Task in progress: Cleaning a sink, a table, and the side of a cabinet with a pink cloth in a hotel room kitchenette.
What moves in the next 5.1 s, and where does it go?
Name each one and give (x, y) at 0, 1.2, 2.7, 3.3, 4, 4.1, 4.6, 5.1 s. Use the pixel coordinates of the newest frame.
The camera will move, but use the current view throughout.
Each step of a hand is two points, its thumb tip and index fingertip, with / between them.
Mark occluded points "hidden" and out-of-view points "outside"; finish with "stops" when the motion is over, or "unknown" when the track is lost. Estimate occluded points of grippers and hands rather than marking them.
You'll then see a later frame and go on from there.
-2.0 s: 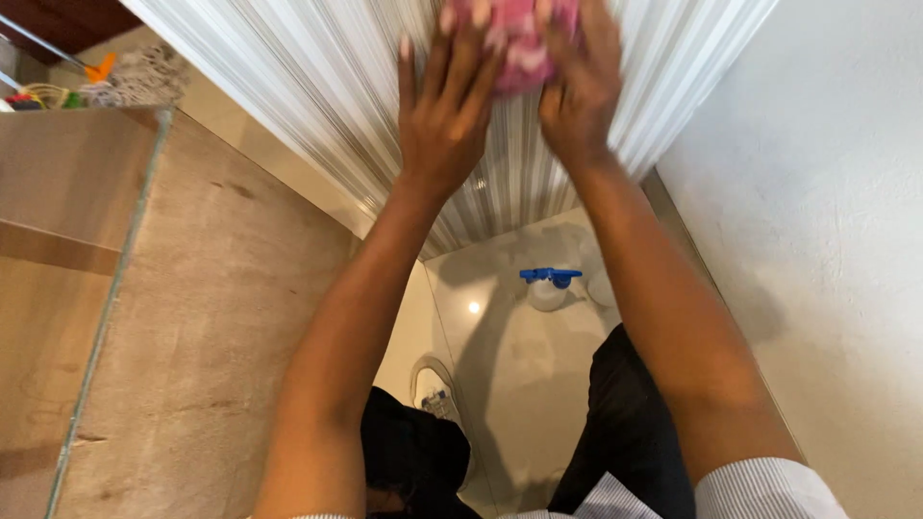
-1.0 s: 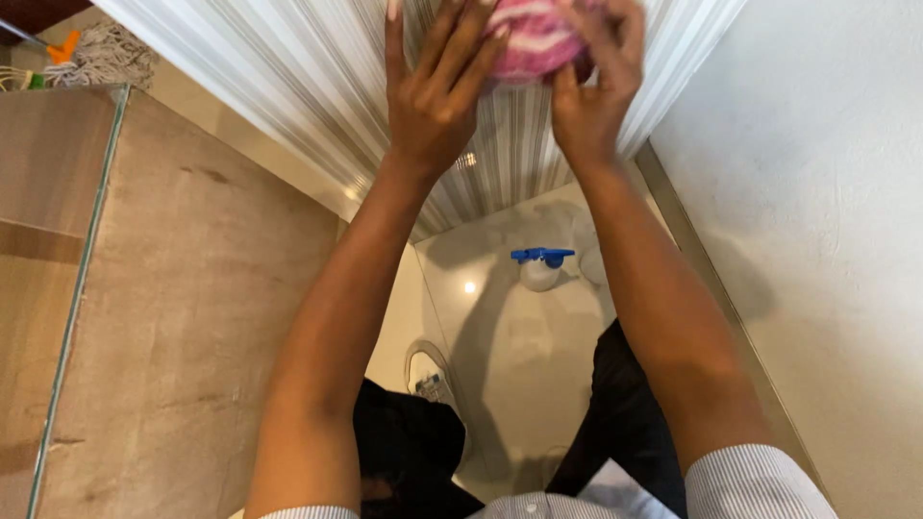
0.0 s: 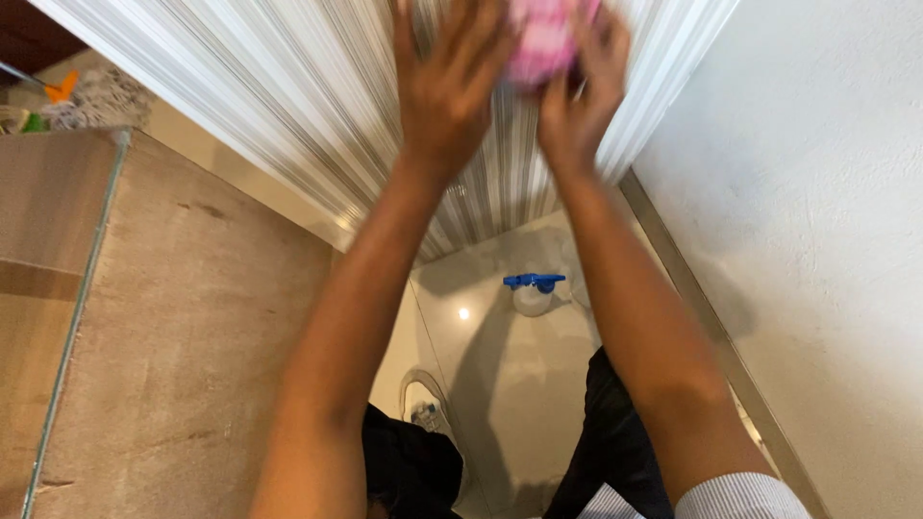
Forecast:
pink striped cloth: (542, 37) outside outside outside (468, 90) (453, 95) (286, 73) (195, 9)
left hand: (474, 50)/(506, 28) (343, 3)/outside outside (570, 29)/outside (434, 113)/(436, 92) (428, 127)/(427, 104) (263, 115)/(253, 94) outside
right hand: (560, 42)/(552, 26) outside unknown

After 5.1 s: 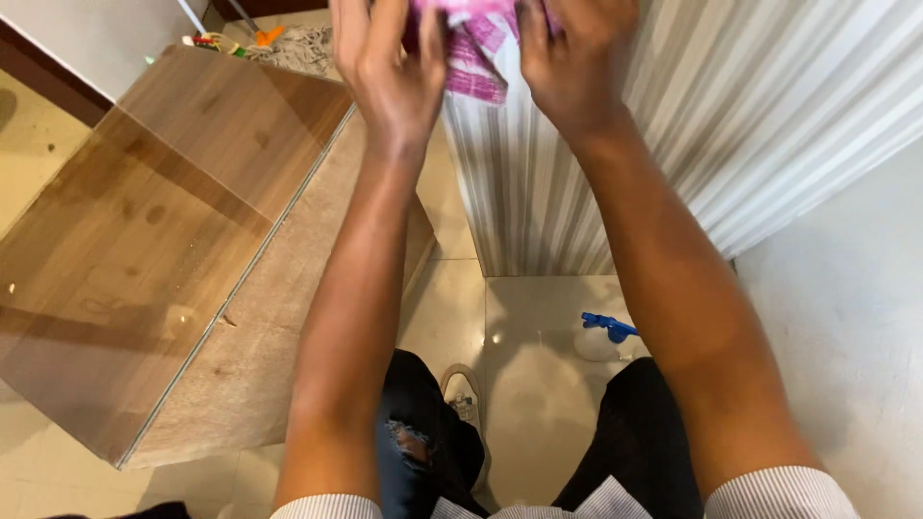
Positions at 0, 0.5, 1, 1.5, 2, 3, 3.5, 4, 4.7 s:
pink striped cloth: (476, 40) (510, 240) (628, 209) (626, 192) (750, 152) (666, 177) (620, 122) (514, 117) (500, 127)
left hand: (430, 10)/outside (492, 239)/(489, 219) (602, 212)/(614, 181) (619, 203)/(601, 161) (644, 187)/(632, 136) (641, 197)/(665, 178) (587, 163)/(609, 141) (490, 168)/(498, 143) (480, 155)/(484, 126)
right hand: (538, 11)/(528, 17) (536, 247)/(525, 218) (604, 232)/(652, 190) (645, 238)/(681, 182) (735, 181)/(784, 156) (663, 203)/(679, 176) (631, 154)/(643, 129) (542, 139)/(531, 115) (532, 148)/(513, 121)

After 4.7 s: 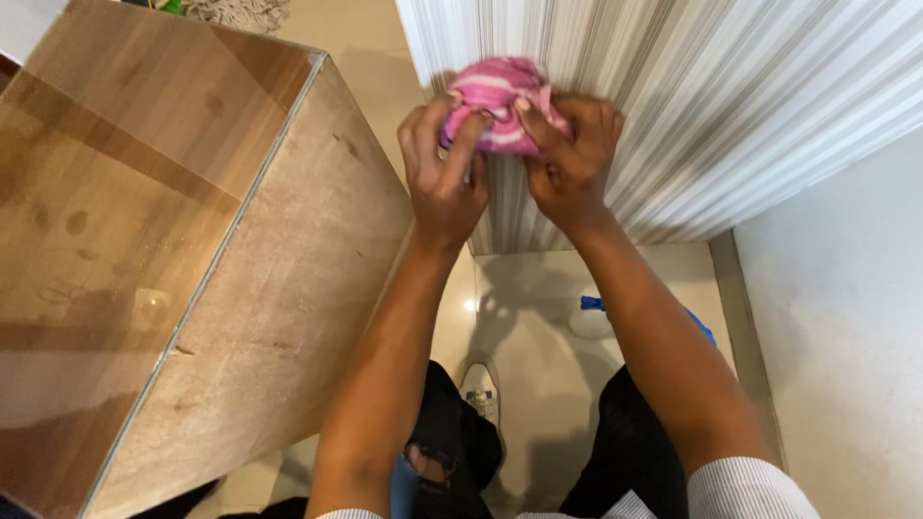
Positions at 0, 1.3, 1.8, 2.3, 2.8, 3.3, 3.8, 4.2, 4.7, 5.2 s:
pink striped cloth: (498, 105) outside outside outside outside outside outside outside outside outside
left hand: (473, 140)/(478, 106) outside outside outside outside outside outside outside outside outside
right hand: (536, 130)/(515, 98) outside outside outside outside unknown

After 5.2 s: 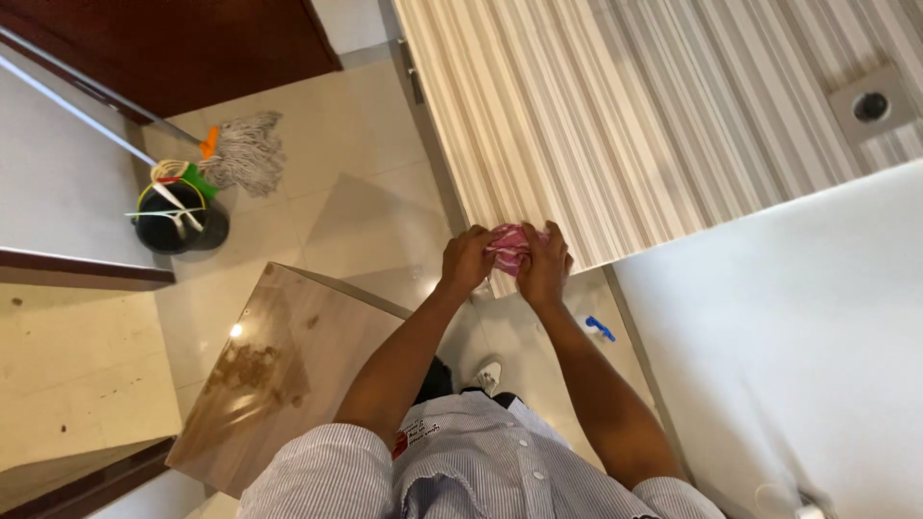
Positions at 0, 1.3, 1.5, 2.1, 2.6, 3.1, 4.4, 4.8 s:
pink striped cloth: (509, 247) (528, 139) (526, 135) (525, 152) (471, 163) (334, 227) (343, 68) outside
left hand: (493, 251)/(497, 234) (515, 133)/(533, 118) (510, 131)/(531, 118) (507, 144)/(536, 138) (445, 155)/(464, 152) (337, 214)/(352, 221) (334, 72)/(346, 57) outside
right hand: (524, 255)/(524, 223) (539, 155)/(554, 120) (531, 153)/(556, 121) (514, 150)/(546, 153) (447, 183)/(474, 169) (319, 238)/(349, 238) (332, 92)/(353, 68) outside

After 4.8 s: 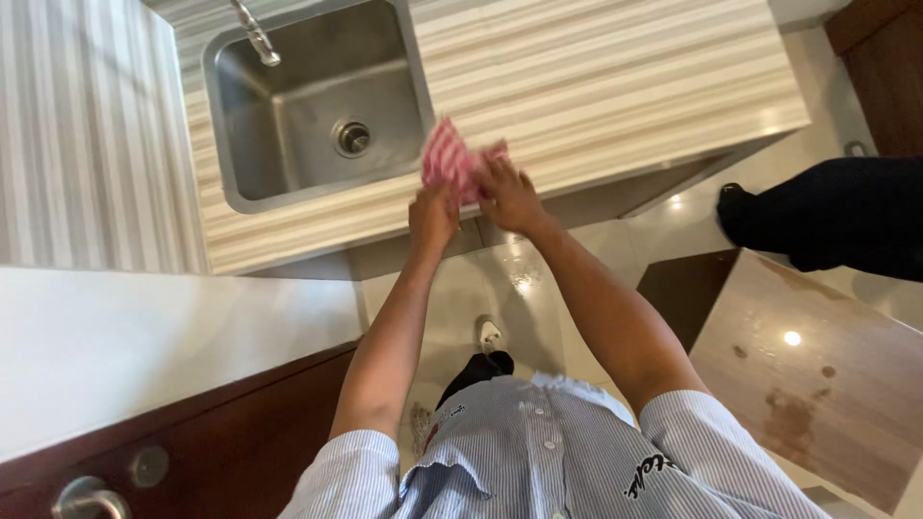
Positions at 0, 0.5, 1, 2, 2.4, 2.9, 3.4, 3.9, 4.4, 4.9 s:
pink striped cloth: (459, 163) (435, 177) (420, 171) (399, 192) (339, 209) (347, 200) (338, 191) (300, 198) (362, 195) (380, 191)
left hand: (454, 199)/(450, 178) (425, 189)/(417, 178) (422, 192)/(411, 170) (397, 221)/(402, 192) (328, 233)/(328, 200) (339, 224)/(337, 193) (340, 222)/(337, 193) (306, 217)/(287, 192) (361, 224)/(352, 199) (380, 216)/(374, 192)
right hand: (487, 195)/(470, 156) (458, 188)/(445, 154) (442, 199)/(428, 151) (393, 222)/(399, 179) (361, 243)/(352, 205) (366, 237)/(354, 193) (328, 228)/(322, 180) (308, 225)/(300, 186) (373, 211)/(367, 175) (402, 205)/(391, 177)

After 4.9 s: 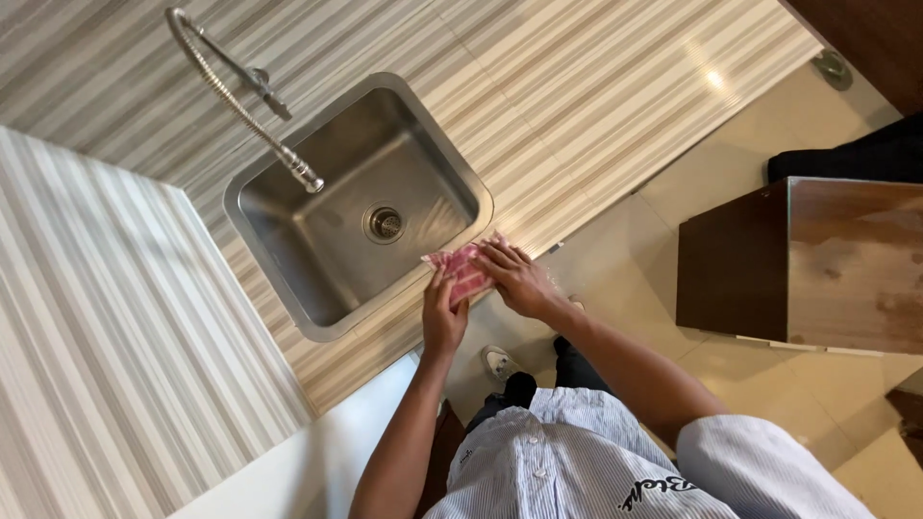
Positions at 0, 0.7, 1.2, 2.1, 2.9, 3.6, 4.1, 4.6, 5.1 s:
pink striped cloth: (464, 270) (553, 187) (572, 168) (595, 155) (579, 164) (568, 152) (567, 131) (566, 130) (577, 125)
left hand: (472, 293)/(459, 273) (545, 219)/(543, 185) (560, 193)/(560, 162) (579, 168)/(575, 141) (560, 181)/(560, 158) (554, 170)/(548, 149) (554, 154)/(546, 134) (549, 157)/(542, 137) (555, 144)/(550, 128)
right hand: (492, 274)/(473, 253) (582, 189)/(559, 166) (601, 171)/(576, 146) (616, 170)/(609, 141) (601, 170)/(587, 149) (593, 157)/(573, 136) (590, 141)/(572, 117) (588, 141)/(572, 115) (602, 134)/(582, 110)

